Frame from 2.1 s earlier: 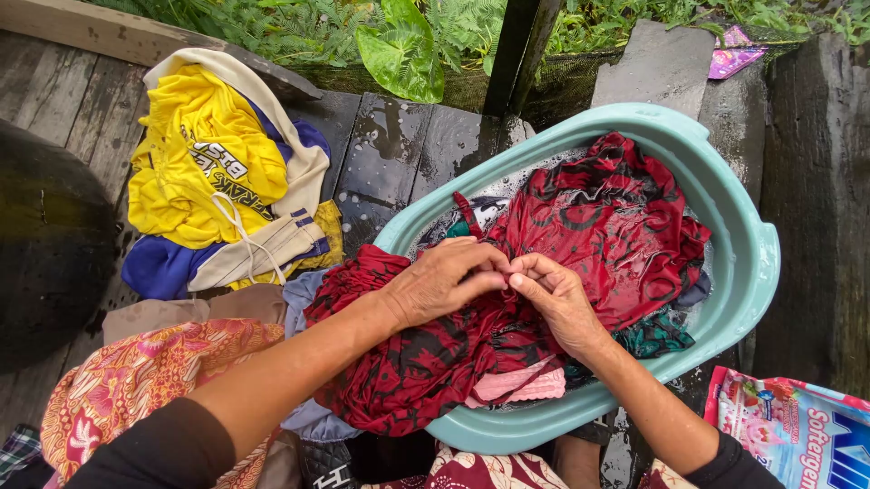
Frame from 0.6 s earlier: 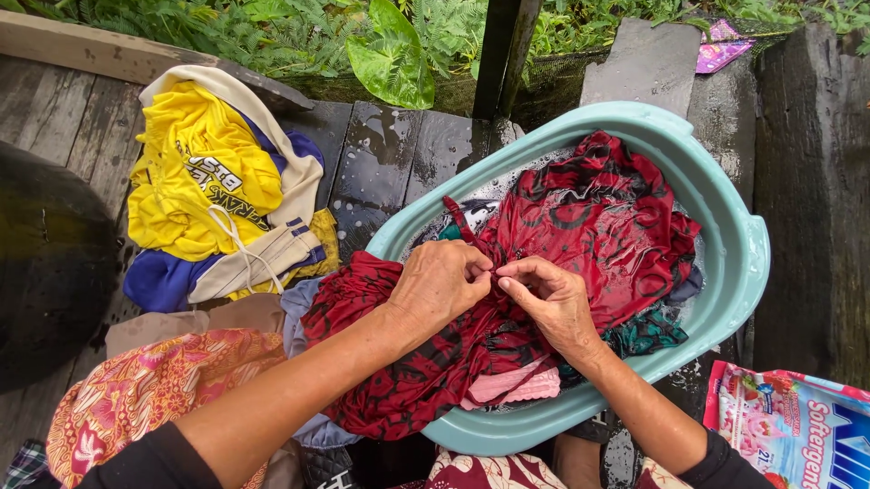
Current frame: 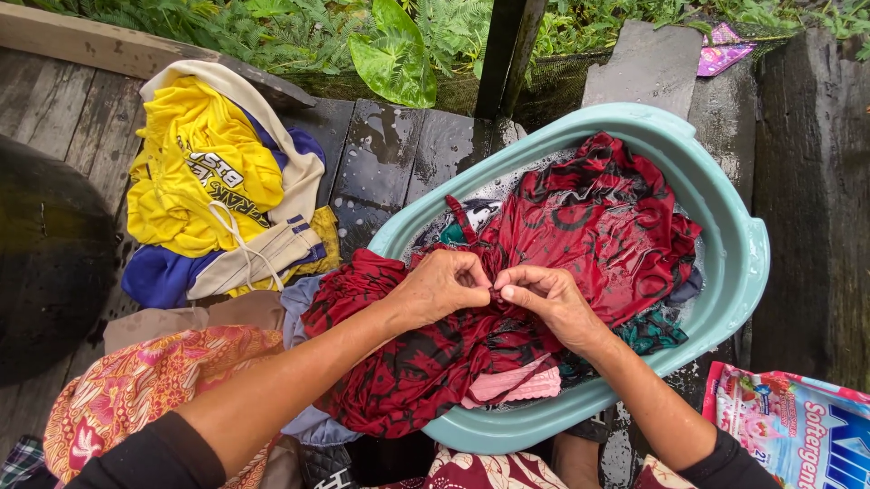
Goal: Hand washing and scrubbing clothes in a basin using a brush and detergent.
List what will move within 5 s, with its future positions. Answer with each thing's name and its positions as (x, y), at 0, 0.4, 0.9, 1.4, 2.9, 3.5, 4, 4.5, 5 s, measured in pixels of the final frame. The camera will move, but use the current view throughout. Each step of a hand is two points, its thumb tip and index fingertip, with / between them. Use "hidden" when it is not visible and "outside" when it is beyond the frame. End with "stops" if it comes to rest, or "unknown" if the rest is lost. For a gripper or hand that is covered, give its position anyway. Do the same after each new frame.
left hand: (485, 297)/(481, 295) (487, 289)/(478, 290) (507, 295)/(492, 292) (493, 290)/(494, 278) (504, 306)/(510, 291) (493, 294)/(496, 282) (491, 300)/(501, 287) (492, 301)/(502, 290) (500, 299)/(507, 287)
right hand: (507, 291)/(496, 289) (505, 294)/(509, 287) (508, 293)/(515, 277) (508, 293)/(510, 283) stops

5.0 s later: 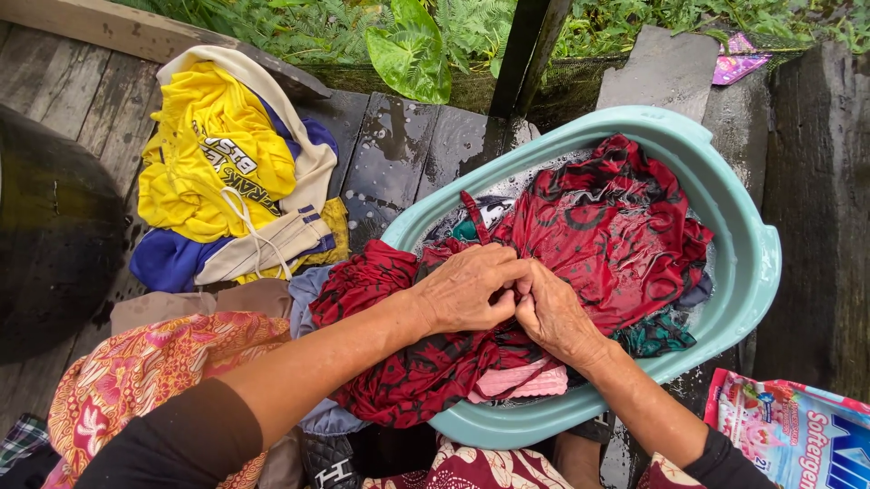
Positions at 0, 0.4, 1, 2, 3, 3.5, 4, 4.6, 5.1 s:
right hand: (525, 296)/(518, 280) (528, 292)/(524, 282) (531, 292)/(513, 284) (544, 277)/(543, 267) (529, 286)/(528, 277) (528, 290)/(527, 282) (531, 284)/(530, 281) (518, 305)/(511, 290) (519, 305)/(527, 289)

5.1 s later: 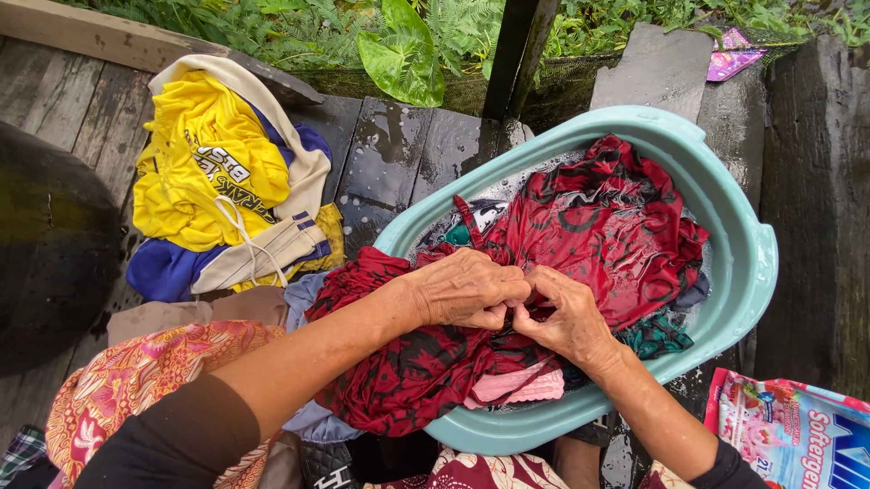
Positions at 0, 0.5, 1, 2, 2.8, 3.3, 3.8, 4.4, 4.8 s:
left hand: (502, 307)/(511, 295) (496, 309)/(498, 297) (500, 301)/(499, 287) (503, 306)/(503, 292) (508, 287)/(503, 279) (514, 288)/(512, 273) (517, 284)/(515, 271) (501, 297)/(513, 282) (498, 299)/(512, 284)
right hand: (517, 308)/(524, 292) (508, 304)/(507, 298) (513, 292)/(509, 289) (513, 296)/(521, 293) (527, 278)/(531, 274) (528, 281)/(533, 276) (530, 275)/(531, 274) (521, 292)/(525, 285) (516, 297)/(519, 288)

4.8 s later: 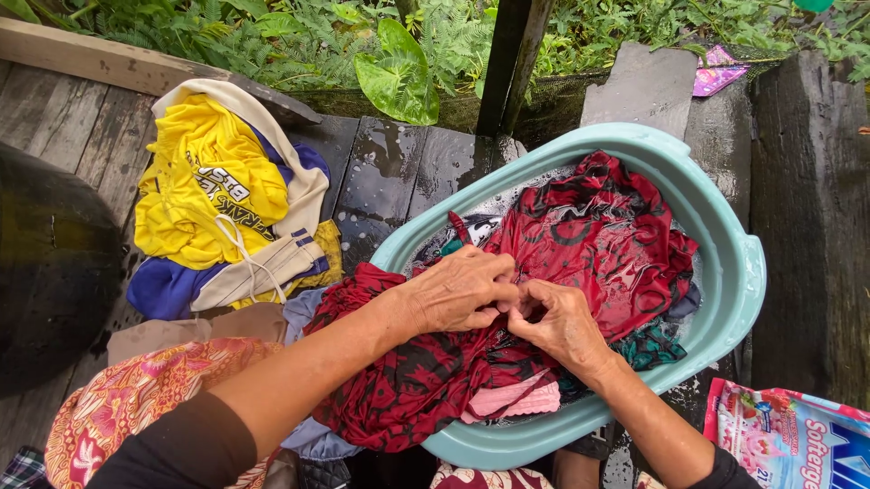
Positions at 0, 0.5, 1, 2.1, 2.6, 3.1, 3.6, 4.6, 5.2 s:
left hand: (495, 315)/(508, 301) (503, 307)/(510, 293) (507, 305)/(505, 294) (507, 311)/(503, 295) (507, 288)/(505, 279) (499, 298)/(492, 275) (493, 272)/(499, 265) (475, 271)/(477, 252) (483, 291)/(488, 281)
right hand: (512, 313)/(515, 304) (518, 302)/(521, 294) (512, 300)/(513, 299) (516, 299)/(517, 298) (526, 288)/(519, 287) (524, 288)/(523, 287) (527, 286)/(519, 286) (509, 298)/(507, 292) (507, 302)/(507, 295)

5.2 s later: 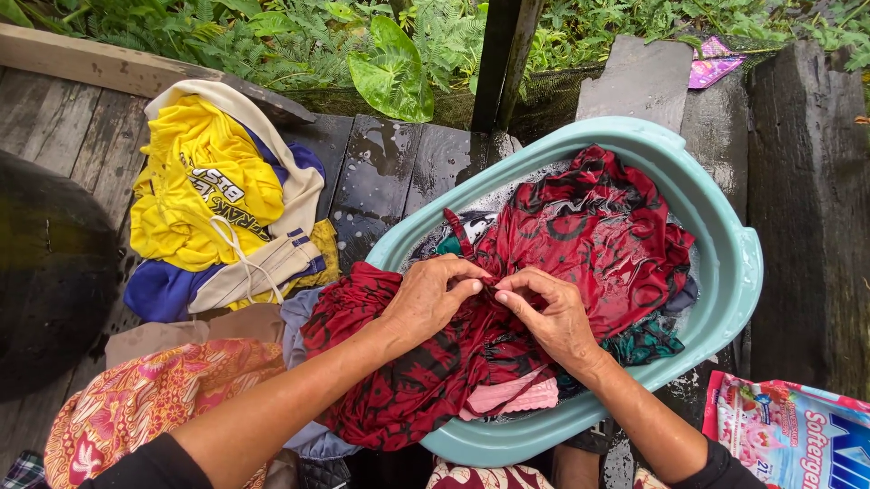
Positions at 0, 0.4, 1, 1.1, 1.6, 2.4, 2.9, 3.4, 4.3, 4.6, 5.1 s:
left hand: (478, 286)/(483, 276) (471, 292)/(478, 283) (492, 298)/(490, 283) (487, 294)/(487, 282) (491, 299)/(488, 290) (495, 320)/(502, 301) (486, 327)/(487, 311) (476, 315)/(478, 295) (495, 306)/(480, 308) (478, 262)/(482, 276) (460, 225)/(475, 223)
right hand: (502, 296)/(502, 290) (506, 285)/(501, 285) (505, 296)/(509, 280) (505, 297)/(505, 277) (507, 302)/(511, 291) (509, 311)/(521, 306) (499, 323)/(503, 313) (505, 307)/(509, 303) (514, 300)/(512, 296) (515, 293)/(514, 288) (526, 280)/(525, 281)

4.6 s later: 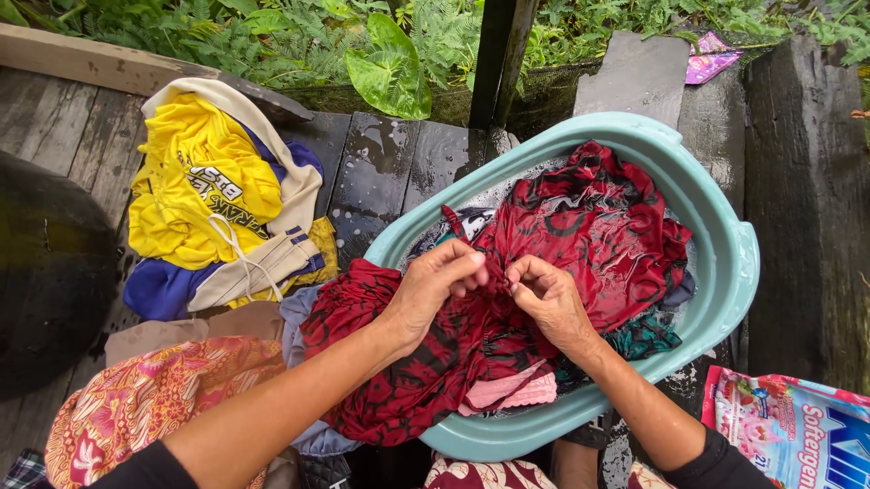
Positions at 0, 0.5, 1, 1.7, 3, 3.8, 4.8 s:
red and black patterned garment: (503, 292) (498, 287) (500, 286) (495, 285) (495, 284) (492, 291) (475, 287)
pink scrub brush: (510, 393) (510, 393) (510, 393) (510, 393) (510, 393) (502, 390) (689, 284)
left hand: (476, 257)/(479, 272) (457, 221)/(472, 219) (477, 272)/(477, 237) (460, 251)/(473, 234) (480, 345)/(467, 281) (516, 220)/(495, 221) (441, 353)/(423, 310)
right hand: (513, 288)/(512, 284) (523, 275)/(523, 276) (527, 277)/(530, 258) (504, 288)/(515, 278) (866, 86)/(785, 131) (526, 399)/(507, 368) (690, 287)/(663, 251)

